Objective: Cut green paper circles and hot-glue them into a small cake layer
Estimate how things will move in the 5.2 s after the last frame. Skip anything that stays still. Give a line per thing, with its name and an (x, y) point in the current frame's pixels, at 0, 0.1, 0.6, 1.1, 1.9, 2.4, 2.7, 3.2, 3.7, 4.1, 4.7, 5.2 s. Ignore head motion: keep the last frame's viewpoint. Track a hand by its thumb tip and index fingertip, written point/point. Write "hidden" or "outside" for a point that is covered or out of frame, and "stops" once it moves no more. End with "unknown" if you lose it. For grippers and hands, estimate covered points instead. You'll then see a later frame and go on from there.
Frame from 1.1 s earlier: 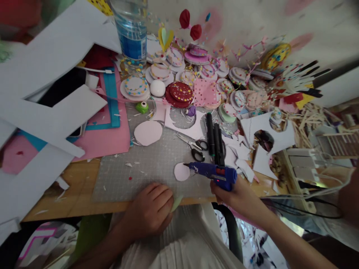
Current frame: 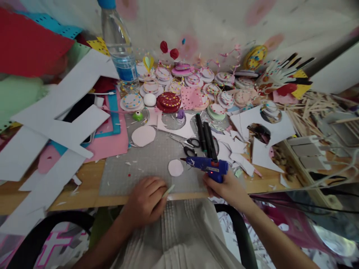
blue hot glue gun: (209, 166) (208, 166) (205, 165) (212, 172) (215, 178) (223, 174) (282, 160) (258, 156) stops
green paper circle: (169, 191) (169, 191) (169, 191) (169, 192) (168, 189) (152, 179) (158, 175) (172, 184) (188, 193) (185, 188) (178, 168) (176, 166)
left hand: (164, 194)/(168, 193) (164, 194)/(168, 193) (164, 195)/(168, 194) (165, 194)/(169, 193) (163, 192)/(168, 192) (147, 176)/(153, 174) (156, 178)/(159, 172) (158, 177)/(176, 175) (173, 181)/(184, 186) (171, 184)/(179, 188) (149, 180)/(159, 168) (149, 182)/(158, 167)
right hand: (203, 179)/(208, 183) (204, 179)/(208, 184) (204, 179)/(207, 183) (211, 187)/(215, 193) (206, 189)/(212, 194) (216, 180)/(207, 187) (267, 171)/(262, 162) (256, 164)/(263, 155) (210, 191)/(206, 191) (193, 181)/(193, 180) (182, 161)/(184, 162) (181, 160)/(180, 162)

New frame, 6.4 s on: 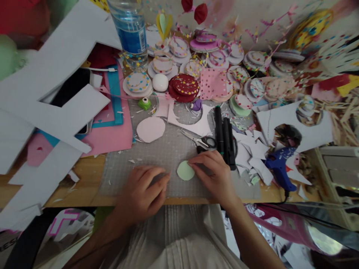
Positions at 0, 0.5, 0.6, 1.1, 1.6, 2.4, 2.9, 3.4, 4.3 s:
small white foam circle: hidden hidden hidden hidden (192, 195) (194, 192) (192, 186) (190, 193) (186, 195)
green paper circle: (186, 170) (186, 170) (186, 170) (186, 182) (196, 197) (200, 196) (197, 188) (197, 197) (192, 199)
left hand: (161, 185)/(171, 176) (168, 190)/(177, 183) (168, 190)/(176, 182) (160, 186)/(173, 181) (180, 199)/(185, 178) (196, 201)/(198, 201) (190, 195)/(186, 191) (191, 200)/(191, 199) (185, 201)/(191, 198)
right hand: (193, 163)/(189, 164) (200, 188)/(194, 180) (191, 189)/(187, 178) (189, 203)/(181, 189) (200, 200)/(203, 193) (205, 200)/(206, 201) (205, 194)/(208, 192) (204, 202)/(206, 201) (199, 205)/(200, 203)

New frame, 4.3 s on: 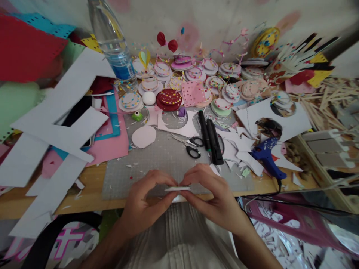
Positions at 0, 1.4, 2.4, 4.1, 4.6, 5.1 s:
green paper circle: (177, 188) (172, 193) (161, 183) (167, 158) stops
left hand: (173, 192)/(176, 187) (176, 196)/(177, 192) (159, 188)/(164, 192) (140, 146)/(145, 140) (106, 147)/(111, 137) (147, 146)/(144, 128)
right hand: (183, 191)/(182, 189) (178, 197)/(181, 194) (241, 190)/(245, 199) unknown

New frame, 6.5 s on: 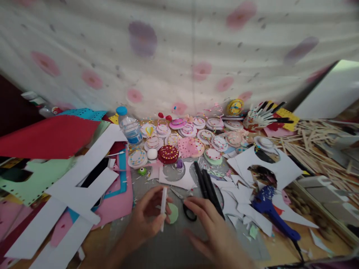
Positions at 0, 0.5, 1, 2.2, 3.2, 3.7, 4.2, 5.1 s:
green paper circle: (172, 214) (172, 214) (176, 212) (177, 214) (174, 226) (172, 227) (179, 225) (179, 238)
large white foam circle: (164, 208) (150, 217) (150, 192) stops
green perforated paper sheet: (36, 178) (36, 178) (36, 178) (36, 178) (29, 180) outside (90, 220) (125, 225)
left hand: (165, 213)/(166, 190) (150, 228)/(151, 198) (111, 221)/(114, 205) (82, 214)/(65, 207) (34, 187)/(22, 188) outside (81, 237)/(81, 229) (151, 236)/(151, 210)
right hand: (190, 225)/(184, 202) (182, 224)/(172, 208) (177, 217)/(173, 202) (185, 225)/(184, 225) (180, 230)/(176, 225) (179, 233)/(175, 226) (187, 230)/(182, 225) (191, 247)/(180, 241)

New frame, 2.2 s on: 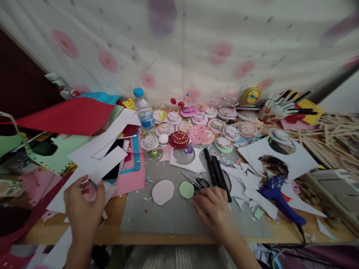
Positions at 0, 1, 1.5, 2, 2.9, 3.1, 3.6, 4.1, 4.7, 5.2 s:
green paper circle: (187, 190) (184, 199) (182, 199) (189, 198) (188, 208) (181, 208) hidden hidden hidden hidden
green perforated paper sheet: (56, 149) (58, 150) (6, 126) (116, 181) (141, 193) (140, 193) (143, 189) stops
black marker with green end: (210, 167) (210, 167) (210, 167) (210, 167) (210, 167) (210, 167) (210, 167) (210, 167) (210, 167) (218, 162)
pair of long black pen-like tools: (221, 179) (221, 179) (221, 179) (221, 179) (221, 179) (221, 179) (221, 179) (225, 174) (240, 173) (243, 177)
left hand: (104, 182)/(89, 175) (63, 157)/(53, 157) (1, 122)/outside (110, 193)/(108, 188) (162, 206)/(162, 186) (166, 210)/(168, 195) (176, 215)/(184, 209) (178, 213)/(186, 208) (181, 210)/(188, 204) (178, 223)/(188, 213)
right hand: (193, 199)/(193, 199) (189, 202)/(185, 198) (189, 204)/(185, 199) (196, 203)/(191, 199) (198, 217)/(189, 211) (194, 219)/(183, 212) (234, 203)/(226, 196) (231, 187)/(229, 181) (243, 180)/(243, 175) (219, 173)/(217, 167)

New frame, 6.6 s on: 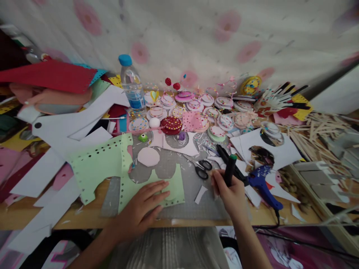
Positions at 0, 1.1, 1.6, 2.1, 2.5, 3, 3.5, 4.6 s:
black marker with green end: (229, 171) (214, 231) (224, 240) (217, 202) (214, 189) (213, 195) (219, 197) (197, 207)
black marker cap: hidden (174, 237) (172, 245) (161, 229) (156, 222) (163, 222) (163, 226) (174, 236)
left hand: (158, 206)/(171, 194) (188, 256)/(169, 246) (187, 261)/(174, 256) unknown
right hand: (212, 171)/(209, 175) (193, 232)/(198, 235) (212, 244)/(197, 243) unknown

